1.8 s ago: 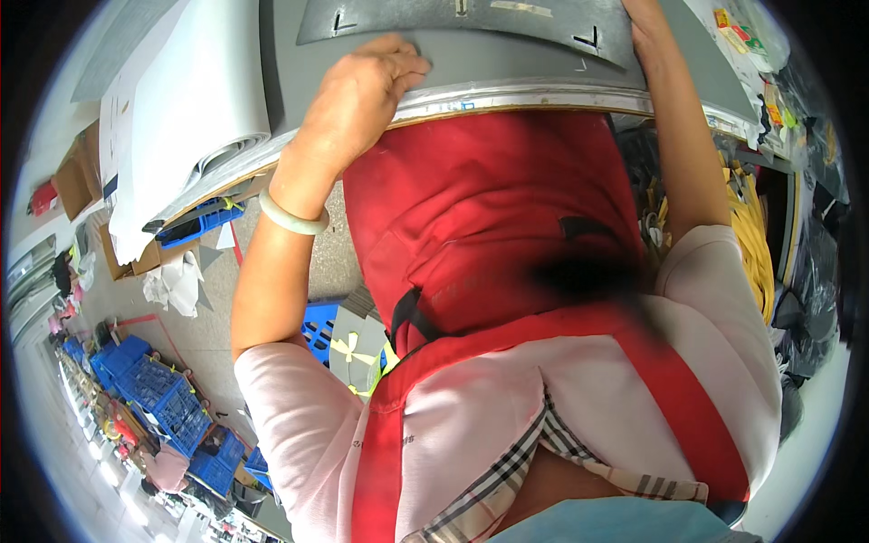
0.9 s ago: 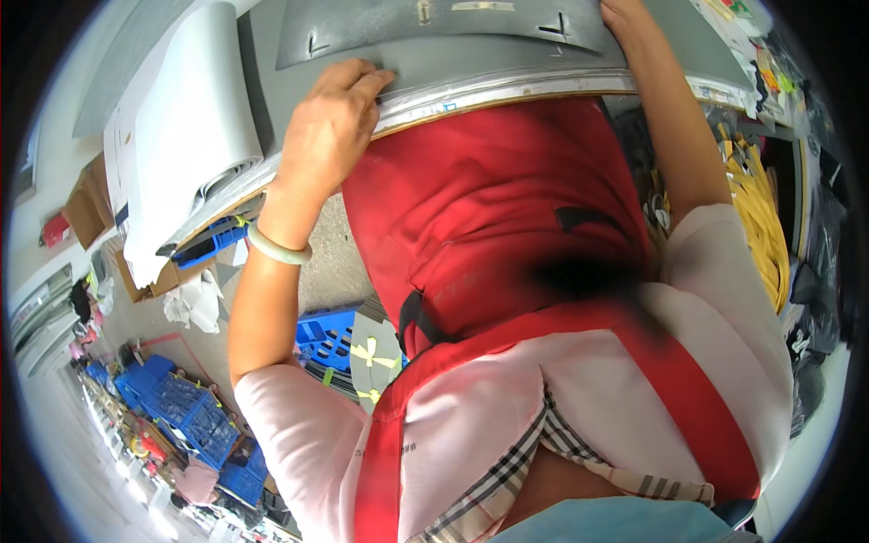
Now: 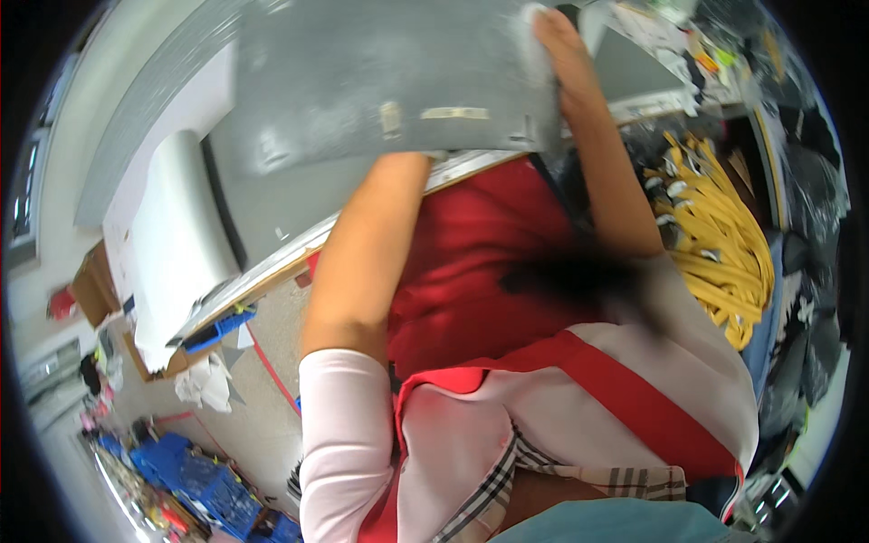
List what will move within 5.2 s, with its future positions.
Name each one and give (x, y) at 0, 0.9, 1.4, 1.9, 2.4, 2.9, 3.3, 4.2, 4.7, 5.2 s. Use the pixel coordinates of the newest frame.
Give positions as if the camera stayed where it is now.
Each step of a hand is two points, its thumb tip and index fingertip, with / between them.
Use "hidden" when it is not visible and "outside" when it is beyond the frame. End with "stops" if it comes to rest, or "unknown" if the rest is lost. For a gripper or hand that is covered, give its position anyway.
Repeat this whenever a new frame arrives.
gray slotted marking template: (391, 71) (459, 43) (385, 95) (402, 90) (403, 89) (356, 124) (357, 129) (350, 123) (358, 125) (341, 125)
white round chalk: (535, 19) (573, 17) (470, 9) (493, 14) (486, 13) hidden hidden hidden hidden hidden
gray sheet with white backing: (299, 197) (197, 224) (196, 240) (218, 232) (220, 233) (182, 241) stops
left hand: (473, 76)/(470, 66) (161, 323)/(170, 323) (134, 291)/(119, 302) (164, 341)/(166, 349) (168, 343)/(162, 354) (305, 228)/(293, 215) (314, 224)/(303, 206) (309, 229)/(304, 217) (342, 195)/(337, 179) (391, 121)/(391, 112)
right hand: (532, 18)/(523, 4) (570, 19)/(560, 17) (472, 10)/(469, 10) (491, 17)/(489, 16) (487, 17)/(487, 11) (445, 17)/(455, 20) (434, 23)/(448, 28) (431, 27)/(447, 29) (439, 27)/(443, 34) (458, 27)/(463, 29)

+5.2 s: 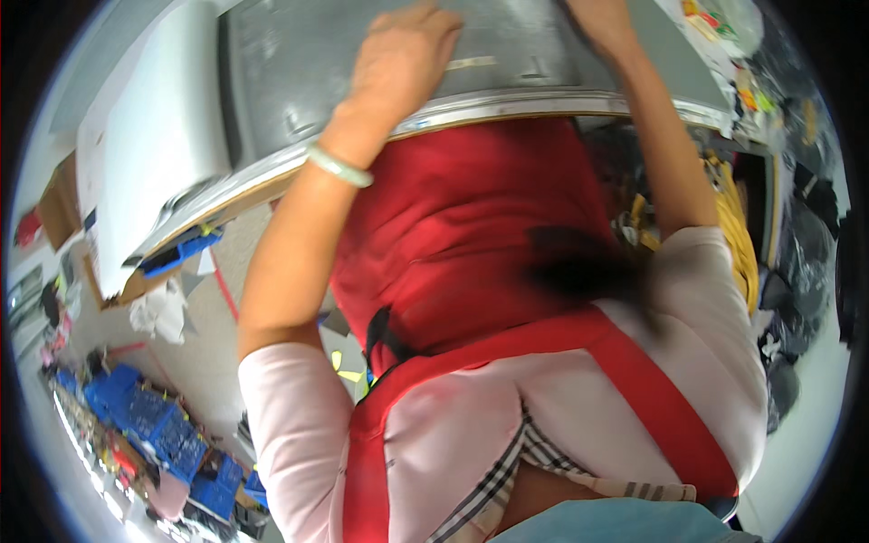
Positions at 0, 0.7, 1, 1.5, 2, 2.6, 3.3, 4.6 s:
white round chalk: hidden (544, 60) (547, 71) outside outside outside outside (302, 118)
left hand: (458, 35)/(459, 27) (452, 29)/(456, 13) (450, 31)/(453, 15) (453, 39)/(456, 14) (454, 39)/(457, 15) (458, 39)/(459, 15) (473, 37)/(468, 12) (476, 39)/(463, 9)
right hand: outside (545, 67)/(551, 69) (553, 64)/(561, 59) outside outside outside outside (302, 113)/(317, 95)

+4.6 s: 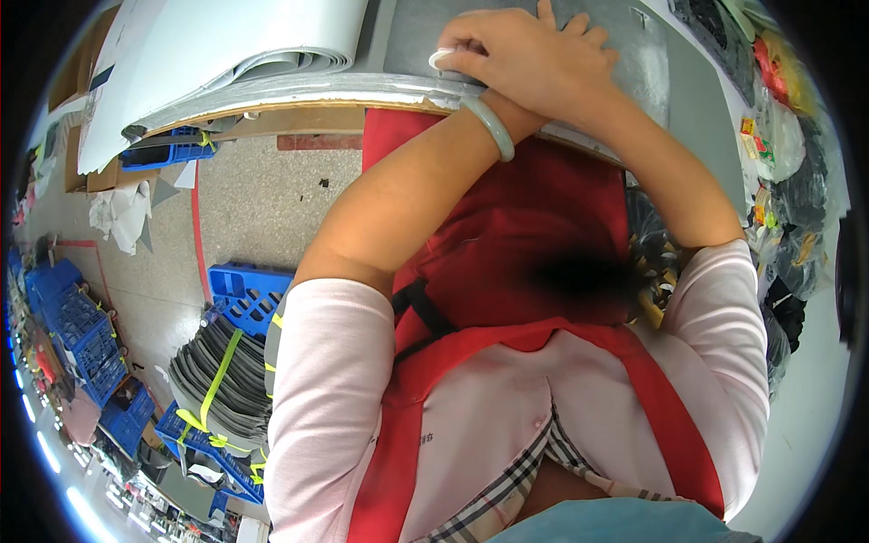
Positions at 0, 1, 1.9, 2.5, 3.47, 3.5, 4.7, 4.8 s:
gray slotted marking template: (530, 24) (526, 36) (545, 41) (542, 35) (607, 43) (605, 40) (536, 42) (552, 42)
white round chalk: (440, 60) (652, 44) hidden hidden (710, 122) (714, 122) hidden hidden
gray sheet with white backing: (693, 115) (693, 115) (693, 115) (586, 100) (399, 13) (391, 9) outside outside
left hand: (606, 82)/(604, 52) (625, 89)/(643, 73) (507, 89)/(513, 74) (494, 81)/(529, 74) (622, 25)/(613, 22) (604, 0)/outside (327, 9)/outside (467, 57)/(471, 35)
right hand: (448, 55)/(464, 48) (659, 47)/(656, 47) (676, 50)/(672, 50) (675, 50)/(670, 52) (711, 119)/(702, 106) (711, 121)/(702, 107) (667, 54)/(663, 52) (658, 47)/(658, 54)

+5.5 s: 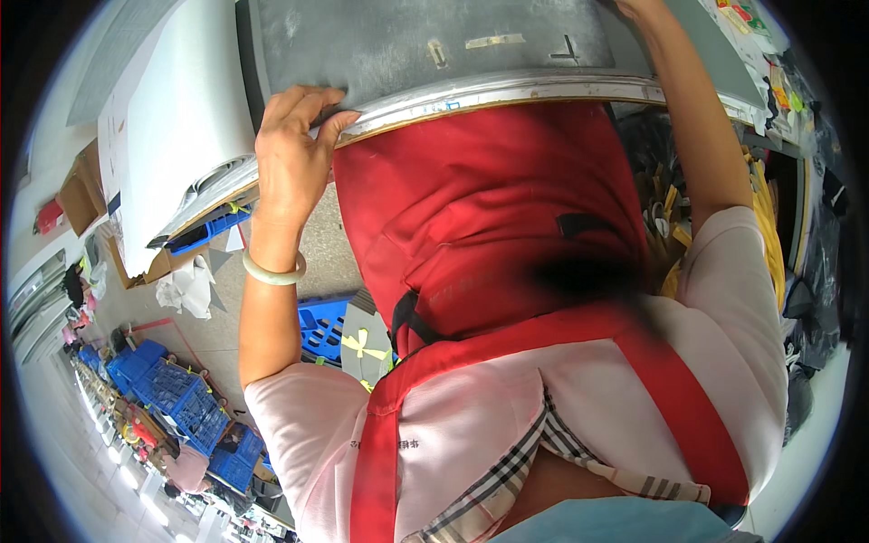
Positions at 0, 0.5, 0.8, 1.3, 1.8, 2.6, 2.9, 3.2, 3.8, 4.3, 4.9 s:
white round chalk: hidden hidden hidden hidden outside (561, 52) (577, 41) (577, 34) outside outside outside
left hand: (349, 115)/(335, 98) (349, 115)/(340, 102) (344, 116)/(335, 104) (344, 116)/(335, 103) (473, 12)/(457, 16) (471, 6)/outside (470, 6)/outside (471, 11)/outside (468, 17)/outside (471, 16)/outside (482, 15)/outside
right hand: outside outside outside outside outside (567, 50)/(568, 42) (578, 41)/(580, 45) (582, 46)/(584, 39) outside outside outside

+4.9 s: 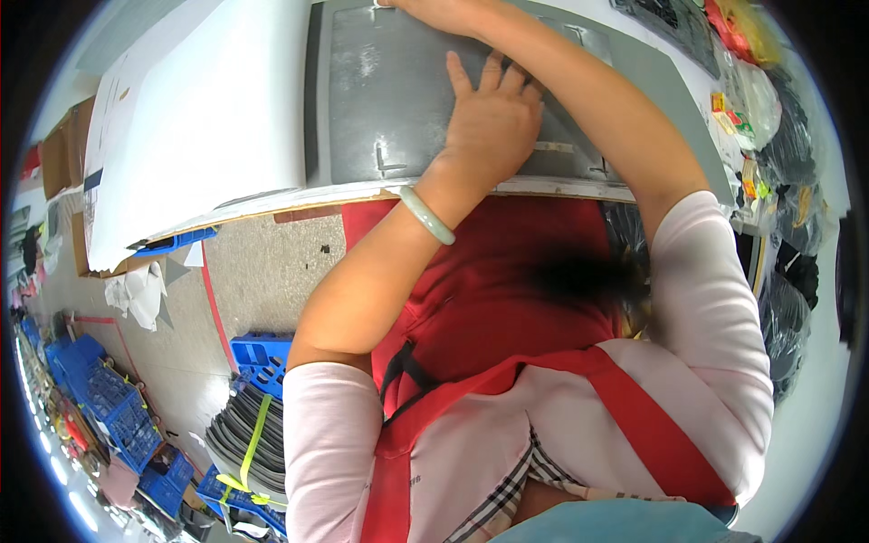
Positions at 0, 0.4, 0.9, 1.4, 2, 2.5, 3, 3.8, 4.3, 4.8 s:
gray slotted marking template: (462, 88) (462, 88) (462, 88) (462, 88) (462, 88) (462, 88) (498, 79) (502, 96) (492, 92) (491, 97)
white round chalk: (525, 33) (470, 31) (396, 38) (379, 140) (390, 155) (613, 53) hidden hidden hidden hidden
left hand: (533, 106)/(535, 76) (540, 103)/(536, 75) (535, 105)/(529, 80) (547, 110)/(539, 77) (536, 108)/(525, 82) (536, 103)/(530, 83) (536, 194)/(555, 175) (450, 159)/(455, 142) (444, 159)/(450, 144) (435, 152)/(439, 139)
right hand: outside outside (393, 28)/(403, 33) (402, 146)/(403, 132) (407, 133)/(421, 116) (617, 59)/(621, 53) (621, 42)/(615, 44) (644, 54)/(634, 55) (617, 50)/(613, 52) (619, 50)/(613, 52)

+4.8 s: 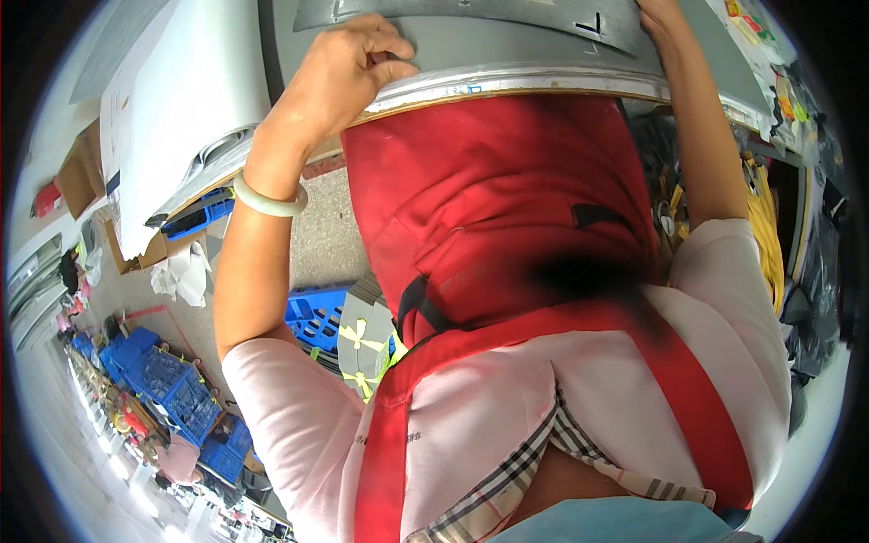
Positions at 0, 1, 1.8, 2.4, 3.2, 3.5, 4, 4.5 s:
left hand: (403, 64)/(406, 52) (482, 55)/(478, 49) (479, 53)/(477, 50) (479, 59)/(478, 48) (478, 58)/(479, 48) (477, 57)/(480, 49) (483, 58)/(491, 45) (407, 66)/(446, 34)

